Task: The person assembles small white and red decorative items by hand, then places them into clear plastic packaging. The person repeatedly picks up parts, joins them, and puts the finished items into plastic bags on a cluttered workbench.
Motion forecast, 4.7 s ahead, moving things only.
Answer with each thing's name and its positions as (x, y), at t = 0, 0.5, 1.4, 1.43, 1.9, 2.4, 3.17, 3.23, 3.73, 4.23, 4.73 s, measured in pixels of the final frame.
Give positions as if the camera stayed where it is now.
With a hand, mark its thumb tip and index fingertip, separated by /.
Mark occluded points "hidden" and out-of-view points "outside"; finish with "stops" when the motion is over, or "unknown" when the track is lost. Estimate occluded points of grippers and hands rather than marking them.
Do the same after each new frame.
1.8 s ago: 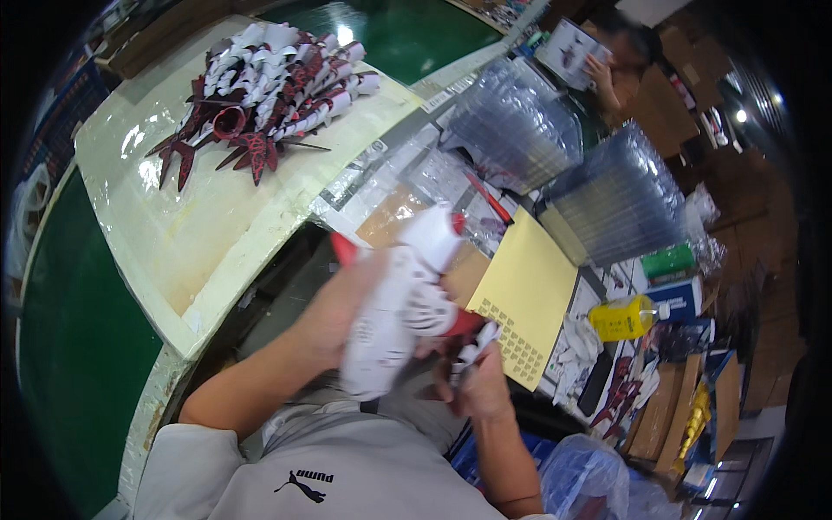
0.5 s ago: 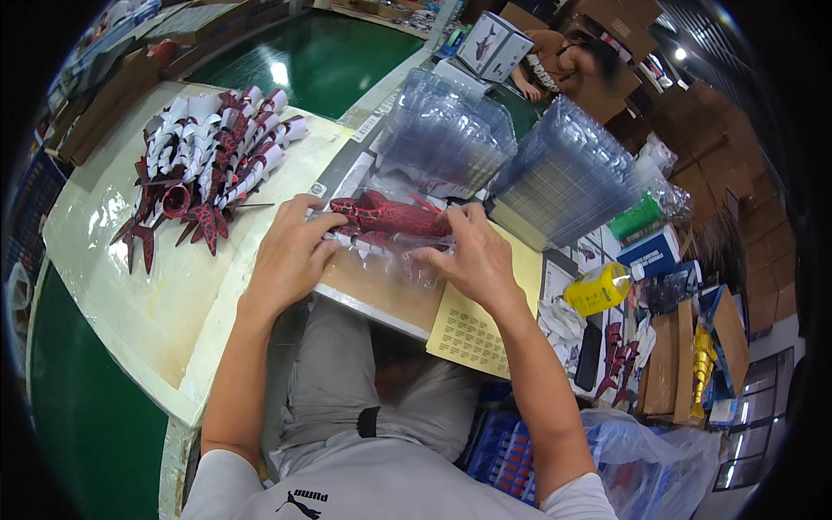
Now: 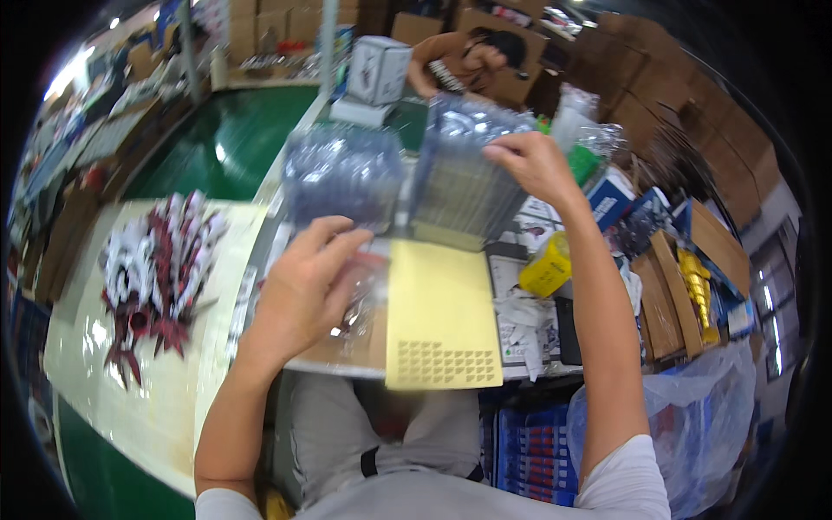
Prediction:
red and white toy shark: (361, 270) (361, 270) (361, 270) (361, 270) (310, 291) (104, 375) (85, 311) (86, 312) hidden hidden hidden
clear plastic blister tray: (354, 296) (354, 296) (354, 296) (354, 296) (308, 307) (111, 382) (84, 317) (87, 317) hidden hidden hidden
clear plastic blister lid: (478, 120) (492, 121) (317, 281) (314, 282) (313, 282) (104, 360) (80, 309) (83, 309) hidden hidden hidden
left hand: (350, 272)/(360, 238) (452, 189)/(473, 168) (271, 238)/(263, 228) (275, 240)/(267, 232) (279, 254)/(270, 262) (129, 335)/(127, 296) (71, 312)/(71, 316) (72, 306)/(71, 309) (131, 269)/(124, 258) (365, 360)/(354, 345) (394, 388)/(380, 382)
right hand: (486, 149)/(492, 148) (486, 141)/(489, 139) (348, 228)/(351, 237) (351, 230)/(353, 242) (373, 238)/(370, 252) (296, 229)/(286, 210) outside outside (707, 411)/(703, 410) (592, 452)/(592, 457) (609, 447)/(608, 446)

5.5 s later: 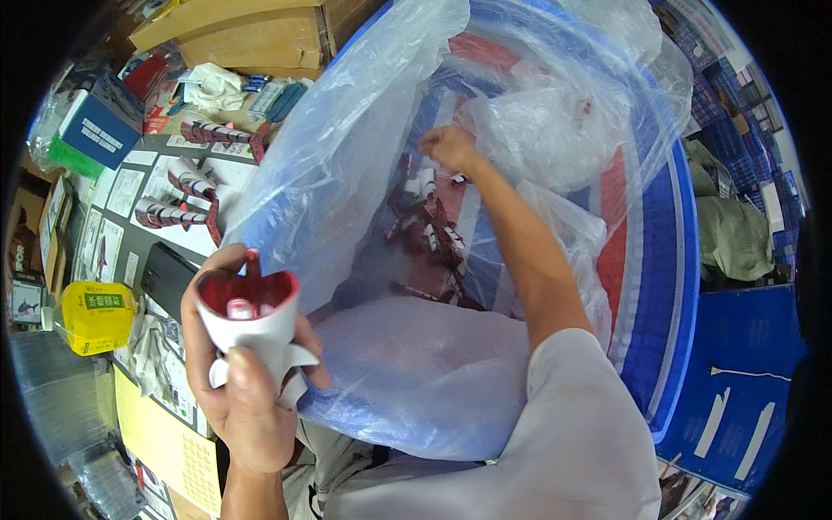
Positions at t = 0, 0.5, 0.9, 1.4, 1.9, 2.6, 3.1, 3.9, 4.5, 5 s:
white segmented shark tail section: (254, 331) (248, 306) (234, 297) (150, 485) outside outside outside outside outside outside
red and white tail fin piece: hidden hidden (496, 50) (218, 485) (202, 494) (202, 499) (206, 501) hidden outside outside
left hand: (226, 346)/(234, 249) (199, 322)/(194, 237) (171, 326)/(178, 252) (149, 506)/(132, 474) outside outside outside outside outside outside
right hand: (420, 149)/(420, 147) (413, 161)/(418, 149) (551, 27)/(526, 23) (154, 519)/(180, 497) outside/(185, 508) outside/(187, 513) outside/(187, 516) (153, 502)/(155, 500) (188, 471)/(191, 464) (188, 487)/(193, 479)

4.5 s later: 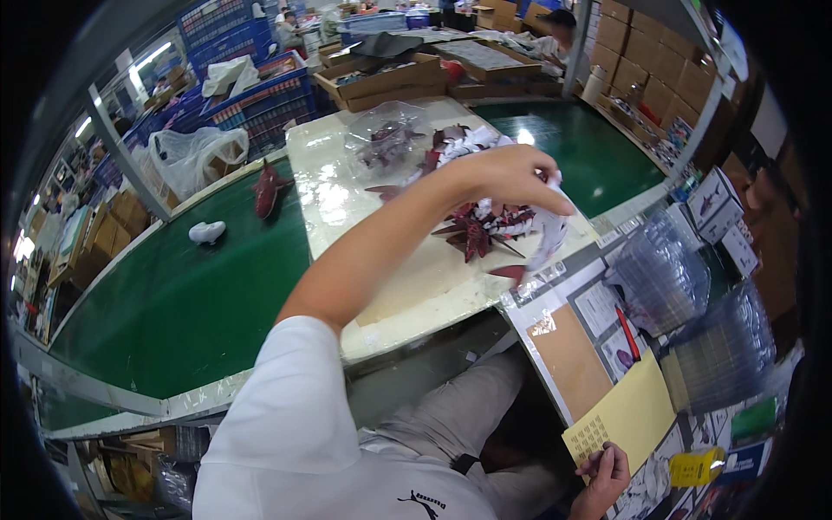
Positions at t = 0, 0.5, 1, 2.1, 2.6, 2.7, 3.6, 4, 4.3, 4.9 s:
white segmented shark tail section: (553, 211) (545, 233) stops
red and white tail fin piece: (526, 266) (509, 263) stops
red and white toy shark body: (266, 190) (266, 190) (264, 178) (252, 197) (365, 276) (416, 299) (516, 403) (523, 415) (514, 444) (539, 473)
white remote controller: (207, 233) (207, 233) (207, 233) (198, 222) (298, 233) (361, 251) (396, 254) stops
left hand: (560, 218)/(539, 197) (459, 164)/(444, 141) (296, 194)/(286, 197) (272, 217)/(251, 209) (359, 315)/(356, 275) (406, 328)/(402, 293) (489, 401)/(505, 359) (517, 424)/(534, 386) (513, 470)/(533, 435) (543, 493)/(559, 459)
right hand: (607, 449)/(602, 443) (602, 428)/(595, 426) (550, 285)/(552, 275) (542, 234)/(569, 233) (557, 271)/(580, 253) (564, 306)/(578, 288) (529, 411)/(538, 392) (572, 477)/(558, 471) (617, 456)/(618, 452) (606, 450)/(607, 450)

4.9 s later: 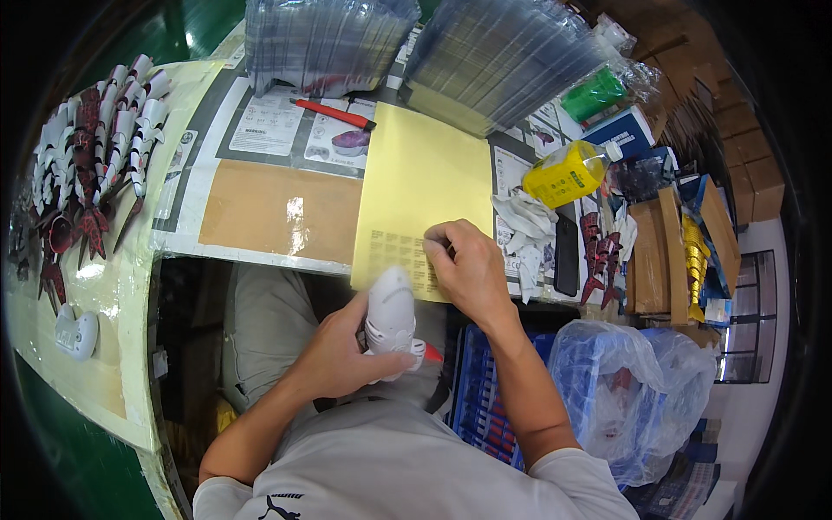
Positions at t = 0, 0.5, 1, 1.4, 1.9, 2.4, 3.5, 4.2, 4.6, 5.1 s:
red and white toy shark body: (393, 322) (405, 324) (416, 324) (443, 248) (444, 244) (372, 347) (383, 302) (380, 311) (377, 314) (218, 388)
left hand: (409, 360)/(390, 300) (422, 360)/(406, 304) (432, 368)/(414, 303) (469, 275)/(446, 231) (473, 271)/(449, 226) (396, 383)/(381, 323) (408, 330)/(388, 280) (402, 344)/(386, 277) (398, 353)/(384, 281) (229, 455)/(232, 331)
right hand: (432, 245)/(434, 241) (430, 245)/(436, 235) (474, 181)/(480, 171) (515, 22)/outside (521, 36)/outside (427, 232)/(430, 226) (428, 233)/(435, 232) (407, 288)/(404, 284) (399, 293)/(401, 279) (260, 304)/(256, 286)

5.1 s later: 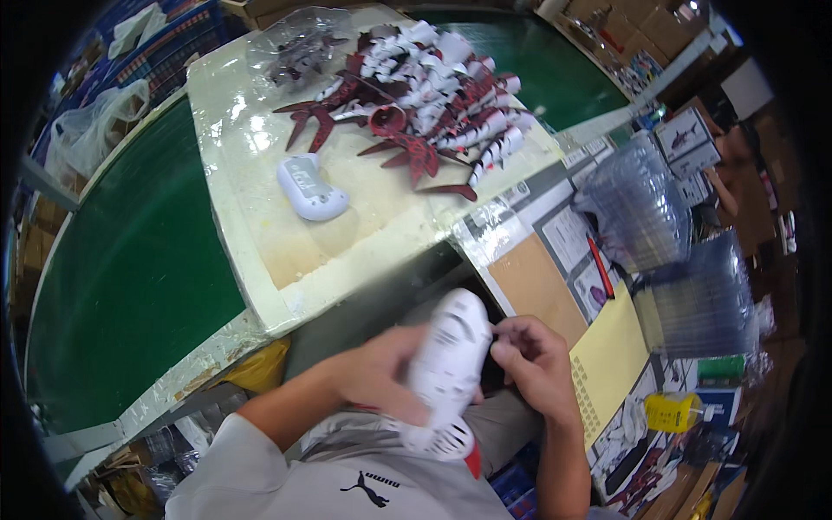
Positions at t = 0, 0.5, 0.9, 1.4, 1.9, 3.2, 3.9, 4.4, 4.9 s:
red and white toy shark body: (449, 374) (344, 300) (333, 289) (365, 251) (397, 264) (410, 359) (413, 372) (424, 373) (435, 381)
red and white jointed shark tail: (449, 117) (468, 96) (506, 100) (478, 348) (523, 363) (516, 350) (505, 357) (525, 350) (546, 360)
clear plastic blister tray: hidden hidden hidden hidden hidden (641, 181) (648, 188) (563, 284) (575, 289)
left hand: (425, 424)/(479, 348) (317, 307)/(341, 251) (303, 283)/(329, 239) (338, 247)/(376, 213) (424, 307)/(423, 224) (429, 400)/(455, 319) (416, 416)/(453, 331) (448, 406)/(477, 327) (477, 413)/(500, 339)
right hand: (494, 346)/(496, 332) (462, 84)/(501, 66) (533, 113)/(590, 84) (438, 357)/(459, 305) (482, 362)/(504, 322) (645, 198)/(651, 211) (697, 206)/(694, 208) (613, 239)/(606, 241) (545, 377)/(542, 349)

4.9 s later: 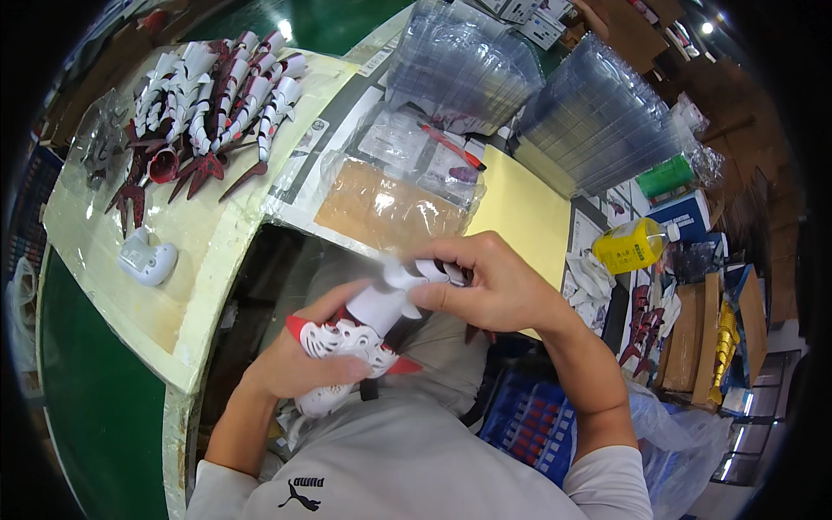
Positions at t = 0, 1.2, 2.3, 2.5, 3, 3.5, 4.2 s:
red and white toy shark body: (341, 351) (409, 153) (401, 155) (429, 164) (429, 164) (429, 164) (398, 157)
red and white jointed shark tail: (419, 277) (434, 149) (464, 178) (458, 186) stops
clear plastic blister tray: (400, 188) (371, 195) (419, 171) (430, 185) (430, 185) (430, 185) (408, 176)
clear plastic blister lid: hidden hidden (639, 83) (625, 78) (626, 73) (672, 71) (411, 154)
left hand: (368, 371)/(367, 281) (445, 270)/(420, 215) (352, 195)/(362, 153) (391, 126)/(401, 87) (596, 108)/(619, 106) (597, 113)/(615, 105) (369, 105)/(361, 105)
right hand: (418, 298)/(406, 268) (424, 176)/(425, 147) (495, 157)/(508, 141) (626, 93)/(634, 87) (623, 77)/(625, 93) (706, 87)/(700, 80) (468, 122)/(465, 135)

